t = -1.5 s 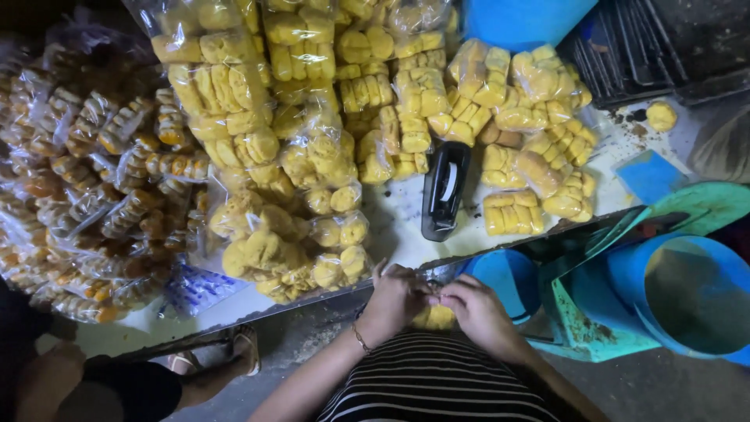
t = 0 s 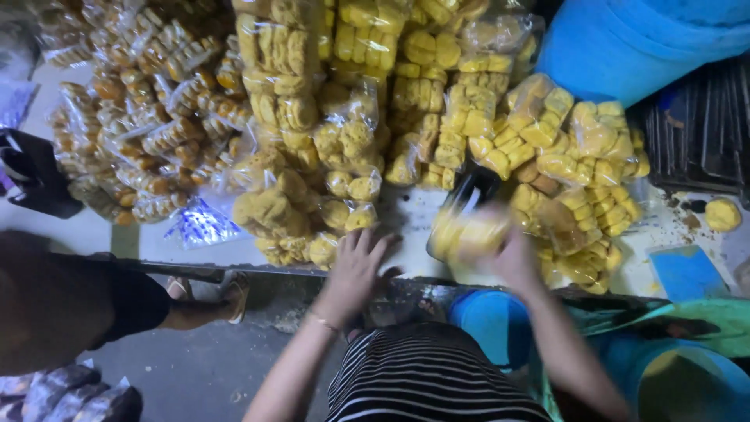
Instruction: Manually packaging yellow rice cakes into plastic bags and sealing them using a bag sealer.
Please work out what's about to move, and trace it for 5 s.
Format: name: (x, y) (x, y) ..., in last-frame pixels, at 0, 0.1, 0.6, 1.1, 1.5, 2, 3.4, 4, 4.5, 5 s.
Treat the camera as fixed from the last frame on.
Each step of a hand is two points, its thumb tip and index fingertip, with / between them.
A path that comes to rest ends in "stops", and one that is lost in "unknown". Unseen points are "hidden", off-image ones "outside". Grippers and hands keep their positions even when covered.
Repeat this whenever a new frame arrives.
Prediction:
clear bag of yellow rice cakes: (469, 234) (508, 142) (486, 77) stops
clear bag of yellow rice cakes: (329, 249) (327, 246) (344, 283) (364, 324) (419, 324) (449, 324) (402, 290) (407, 101) stops
clear bag of yellow rice cakes: (348, 216) (348, 216) (348, 216) (348, 216) (348, 216) (348, 216) (348, 216) (372, 285) (414, 321) (440, 324)
left hand: (395, 264)/(394, 242) (354, 256)/(364, 249) (353, 254)/(359, 258) (383, 295)/(382, 297) (420, 313)/(427, 314) (447, 317)/(441, 313) (388, 237)/(386, 233) (366, 259)/(358, 240) (421, 312)/(418, 307) (433, 309)/(451, 302)
right hand: (459, 253)/(483, 216) (493, 167)/(530, 136) (352, 268)/(357, 251) (377, 307)/(376, 306) (442, 302)/(444, 283) (451, 309)/(450, 308) (394, 296)/(418, 251) (376, 270)/(377, 259) (425, 296)/(417, 292) (448, 312)/(456, 304)

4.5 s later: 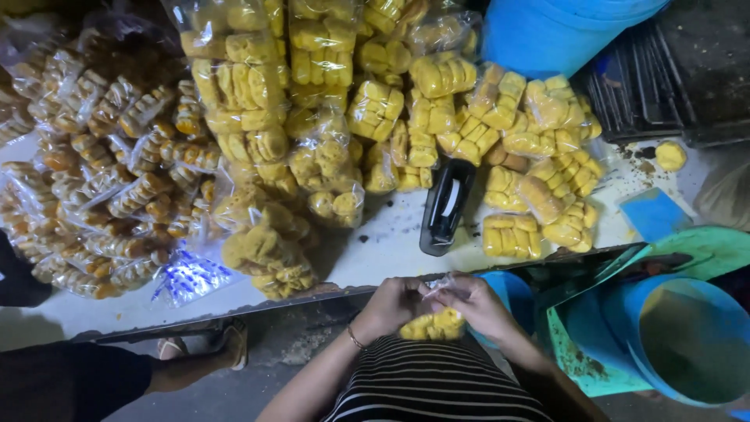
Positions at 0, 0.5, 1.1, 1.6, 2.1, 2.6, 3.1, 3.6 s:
clear bag of yellow rice cakes: (431, 321) (456, 317) (459, 317) (427, 304) (383, 309) (388, 70) stops
clear bag of yellow rice cakes: (257, 250) (257, 250) (257, 250) (257, 250) (257, 250) (266, 248) (401, 329) (451, 299)
left hand: (439, 310)/(434, 306) (447, 305)/(463, 294) (445, 298)/(438, 297) (409, 281)/(403, 281) (350, 276)/(344, 278) (250, 251)/(239, 258) (411, 289)/(418, 288) (454, 292)/(457, 291)
right hand: (438, 294)/(428, 292) (461, 304)/(467, 294) (450, 280)/(462, 273) (440, 266)/(443, 264) (371, 329)/(376, 285) (334, 269)/(343, 246) (411, 305)/(404, 301) (457, 272)/(453, 256)

